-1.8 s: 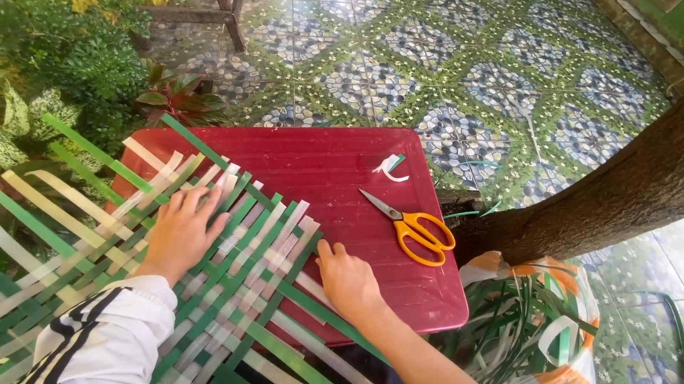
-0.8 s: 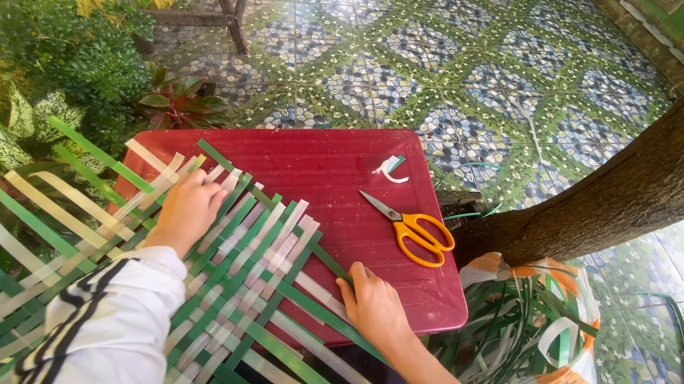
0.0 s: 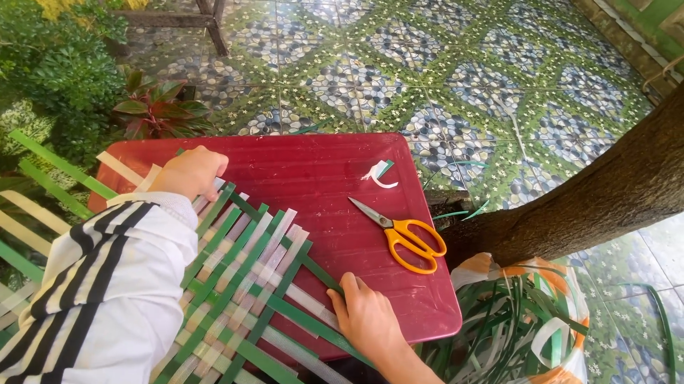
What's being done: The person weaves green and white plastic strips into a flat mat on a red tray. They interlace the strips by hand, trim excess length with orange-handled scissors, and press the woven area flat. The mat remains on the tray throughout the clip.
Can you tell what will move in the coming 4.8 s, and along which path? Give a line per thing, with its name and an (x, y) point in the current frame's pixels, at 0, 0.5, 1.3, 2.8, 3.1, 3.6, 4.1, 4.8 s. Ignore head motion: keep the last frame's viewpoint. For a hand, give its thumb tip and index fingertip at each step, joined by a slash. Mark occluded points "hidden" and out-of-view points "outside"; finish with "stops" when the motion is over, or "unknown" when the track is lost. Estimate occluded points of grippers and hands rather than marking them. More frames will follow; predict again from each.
woven green and white strip mat: (190, 293) (185, 287) (171, 293) (163, 298) (164, 298) (163, 299) (160, 297) (153, 300)
dark green plastic strip: (273, 233) (272, 222) (274, 217) (275, 228) (276, 229) (276, 230) (261, 224) (261, 235)
left hand: (209, 200)/(217, 179) (213, 199)/(216, 156) (218, 198)/(214, 153) (208, 202)/(231, 178) (206, 204)/(230, 177) (208, 206)/(232, 177) (211, 205)/(208, 185) (200, 245)/(207, 198)
right hand: (332, 293)/(346, 298) (332, 292)/(345, 296) (333, 292)/(348, 297) (332, 289)/(348, 292) (332, 288)/(348, 291) (332, 289)/(347, 291) (332, 289)/(348, 291) (305, 341)/(328, 274)

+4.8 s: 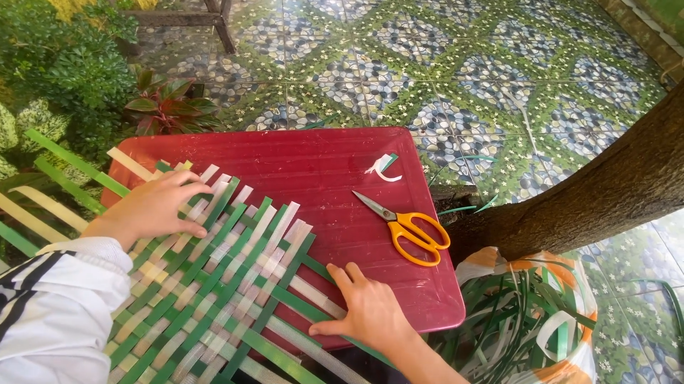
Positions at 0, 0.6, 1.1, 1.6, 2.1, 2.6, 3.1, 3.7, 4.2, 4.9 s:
woven green and white strip mat: (162, 288) (169, 292) (158, 290) (172, 279) (168, 285) (170, 286) (170, 289) (168, 265) (170, 264) (158, 258)
dark green plastic strip: (262, 224) (255, 228) (255, 229) (261, 227) (213, 208) stops
long white plastic strip: (310, 292) (310, 292) (310, 292) (310, 292) (310, 292) (310, 292) (310, 292) (310, 292) (350, 271) (334, 254)
left hand: (207, 237)/(214, 191) (207, 225)/(208, 182) (202, 238)/(216, 218) (170, 238)/(216, 223) (167, 238)/(215, 222) (180, 218)/(211, 216) (190, 214)/(207, 220) (301, 278)/(293, 224) (275, 287)/(266, 231) (237, 284)/(247, 238)
right hand: (308, 330)/(331, 265) (314, 307)/(326, 260) (317, 289)/(319, 273) (300, 279)/(304, 263) (287, 269)/(291, 251) (276, 263)/(289, 256) (273, 265)/(289, 253) (437, 217)/(411, 215) (478, 335)/(481, 350) (459, 254)/(480, 259)

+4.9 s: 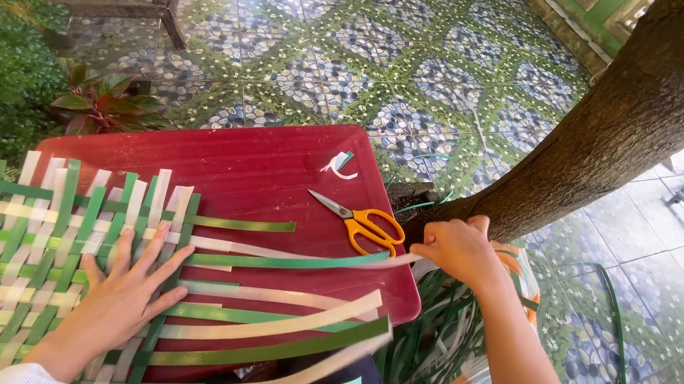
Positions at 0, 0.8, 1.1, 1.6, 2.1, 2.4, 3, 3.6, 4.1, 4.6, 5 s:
woven green and white strip mat: (75, 272) (50, 285) (57, 282) (50, 274) (100, 276) stops
orange-handled scissors: (359, 224) (359, 224) (359, 224) (359, 224) (359, 222) (361, 224) (413, 348) (404, 341) (404, 331) stops
long white plastic strip: (283, 255) (298, 247) (301, 242) (297, 262) (326, 269) (335, 270) (335, 270) (340, 265) stops
left hand: (182, 295)/(192, 244) (182, 297)/(192, 250) (181, 299)/(193, 255) (184, 297)/(186, 249) (323, 280)/(316, 275) (327, 271)/(329, 260) (324, 266)/(323, 265) (329, 256)/(327, 267) (333, 260)/(331, 269) stops
right hand: (411, 248)/(431, 251) (427, 226)/(446, 230) (425, 209)/(444, 212) (430, 278)/(444, 285) (366, 241)/(379, 228) (362, 238)/(377, 236) (424, 379)/(413, 354) (406, 351)/(396, 339) (401, 332)/(395, 333) (394, 347)/(387, 343) (384, 344)/(379, 332)

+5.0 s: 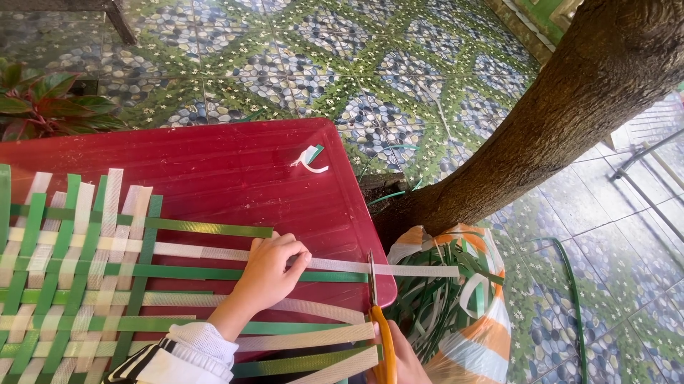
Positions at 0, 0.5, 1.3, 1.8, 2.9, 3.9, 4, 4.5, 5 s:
orange-handled scissors: (377, 315) (377, 316) (376, 313) (376, 314) (378, 313) (407, 304) (417, 301) (432, 307) (438, 311)
long white plastic strip: (315, 263) (314, 264) (310, 266) (312, 267) (312, 269) (243, 257) (241, 257) (234, 258) (216, 252)
left hand: (309, 253)/(307, 267) (309, 254)/(306, 267) (308, 255)/(305, 270) (308, 256)/(306, 270) (309, 258)/(308, 271) (307, 255)/(309, 261) (300, 255)/(305, 255) (298, 255)/(301, 264) (133, 285)/(116, 260)
right hand: (362, 332)/(357, 321) (353, 356)/(366, 324) (371, 320)/(355, 311) (368, 322)/(355, 313) (367, 307)/(348, 321) (394, 302)/(382, 328) (408, 295)/(395, 332) (420, 298)/(408, 323) (429, 301)/(415, 323)

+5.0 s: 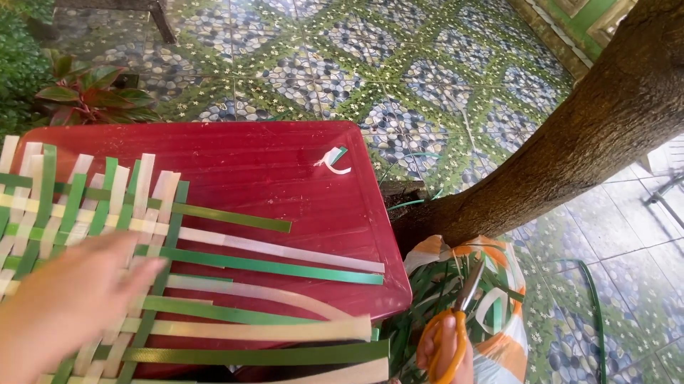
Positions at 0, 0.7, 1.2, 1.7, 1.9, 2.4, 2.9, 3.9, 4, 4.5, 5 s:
woven green and white strip mat: (80, 261) (41, 284) (15, 307) outside outside (1, 318) outside outside outside (26, 292) (26, 299)
orange-handled scissors: (456, 320) (444, 324) (430, 327) (430, 325) (432, 327) (431, 327) (431, 327) (398, 241) (437, 205) (358, 189) (300, 189)
left hand: (165, 266)/(151, 241) (152, 284)/(97, 245) (141, 285)/(110, 254) (144, 291)/(109, 256) (143, 290)/(108, 255) (142, 289)/(109, 255) (145, 291)/(111, 257) (167, 307)/(113, 252) (165, 307)/(110, 251) (161, 325)/(114, 274) (174, 362)/(121, 300)
right hand: (448, 309)/(432, 330) (440, 316)/(417, 348) (425, 323)/(404, 346) (431, 324)/(411, 332) (409, 362)/(421, 330) (433, 326)/(411, 333) (426, 329)/(406, 335) (365, 276)/(394, 249) (402, 237)/(429, 223) (362, 205)/(368, 191) (310, 204)/(312, 187)

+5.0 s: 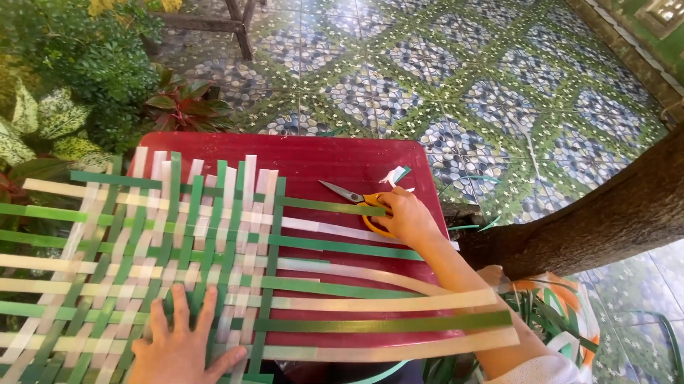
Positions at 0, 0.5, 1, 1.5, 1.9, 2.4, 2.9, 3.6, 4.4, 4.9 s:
woven green and white strip mat: (166, 277) (170, 282) (171, 295) (185, 293) (199, 292) (204, 289) (202, 287) (201, 280) (211, 271) (210, 283)
long white plastic strip: (347, 231) (347, 231) (347, 231) (347, 231) (347, 231) (377, 252) (372, 247) (362, 243) stops
left hand: (248, 351)/(211, 287) (231, 291)/(209, 258) (238, 287)/(212, 228) (106, 213)/(104, 208) (111, 209)/(111, 216) (107, 208)/(95, 214) (90, 223)/(81, 216) (78, 227)/(86, 213) unknown
right hand: (377, 219)/(379, 204) (374, 264)/(384, 262) (369, 215)/(354, 206) (232, 315)/(246, 254) (244, 323)/(253, 260) (248, 325)/(254, 262) (249, 325)/(256, 261) (252, 322)/(258, 260) (257, 320)/(261, 258) (252, 322)/(257, 259)

